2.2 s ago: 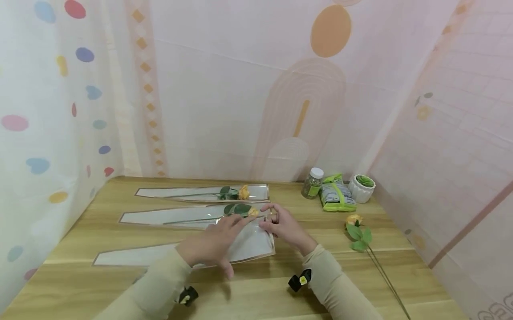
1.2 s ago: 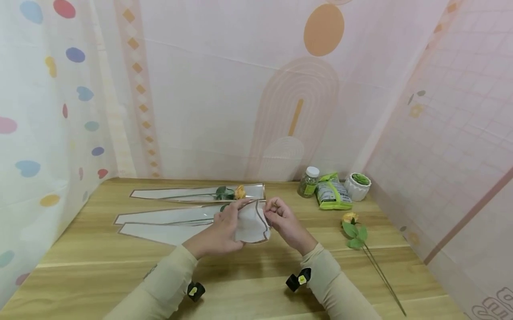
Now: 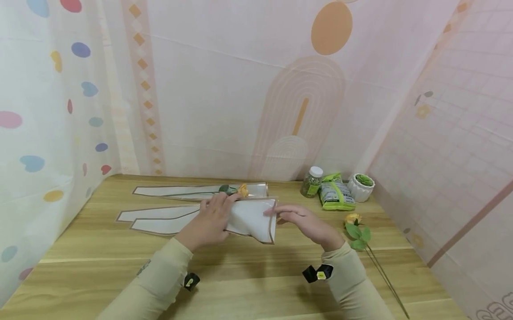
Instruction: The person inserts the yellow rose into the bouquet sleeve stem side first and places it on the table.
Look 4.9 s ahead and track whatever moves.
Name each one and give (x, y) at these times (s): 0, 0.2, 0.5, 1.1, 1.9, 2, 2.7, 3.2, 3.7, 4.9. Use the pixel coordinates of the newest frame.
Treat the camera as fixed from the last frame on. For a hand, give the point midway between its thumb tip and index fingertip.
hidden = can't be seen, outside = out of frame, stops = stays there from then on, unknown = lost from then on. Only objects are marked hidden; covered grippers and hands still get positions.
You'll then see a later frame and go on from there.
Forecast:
white bouquet sleeve with brown trim: (205, 222) (208, 224) (216, 223) (218, 225) (224, 215) (224, 213) (213, 215) (204, 220) (203, 224) (193, 229)
left hand: (224, 213) (225, 215) (225, 214) (221, 219) (211, 210) (205, 208) (223, 216) (234, 217) (234, 223) (231, 223)
right hand: (261, 214) (254, 219) (259, 216) (256, 220) (261, 211) (262, 210) (253, 211) (247, 216) (251, 223) (346, 235)

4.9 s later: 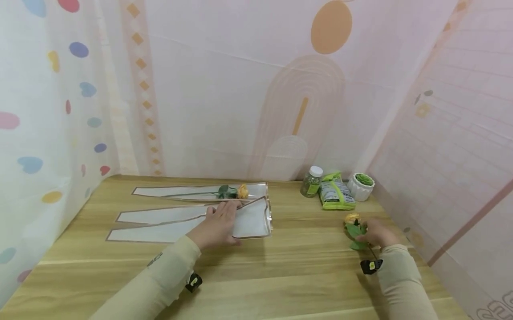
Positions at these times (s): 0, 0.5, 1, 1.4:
yellow rose with long stem: (367, 245) (362, 241) (358, 238) (351, 217)

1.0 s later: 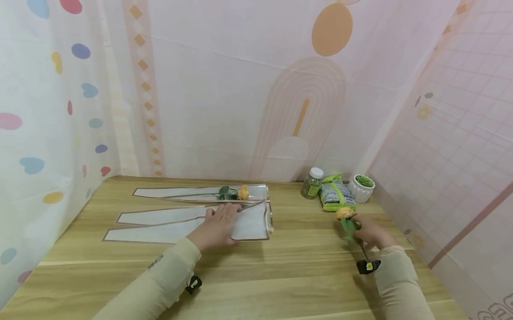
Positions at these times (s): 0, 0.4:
yellow rose with long stem: (358, 239) (352, 218)
right hand: (339, 225) (338, 196)

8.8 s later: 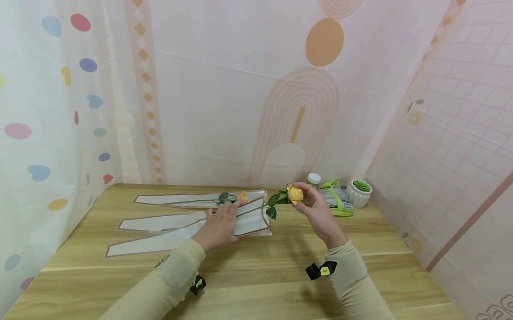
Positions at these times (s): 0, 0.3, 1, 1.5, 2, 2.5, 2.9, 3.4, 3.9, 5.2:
yellow rose with long stem: (250, 212) (248, 212) (245, 216) (242, 218) (238, 219) (237, 220) (237, 221) (236, 222) (233, 223) (229, 224)
right hand: (281, 193) (279, 195) (273, 201) (269, 202) (270, 201) (272, 203) (272, 205) (270, 208) (267, 209) (264, 214)

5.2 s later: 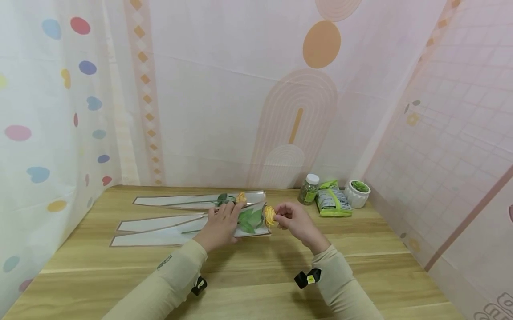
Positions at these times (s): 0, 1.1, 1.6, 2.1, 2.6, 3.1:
yellow rose with long stem: (228, 225) (223, 226) (220, 227) (215, 229) (210, 232) (207, 233)
right hand: (263, 214) (257, 216) (256, 217) (258, 220) (255, 223) (253, 226)

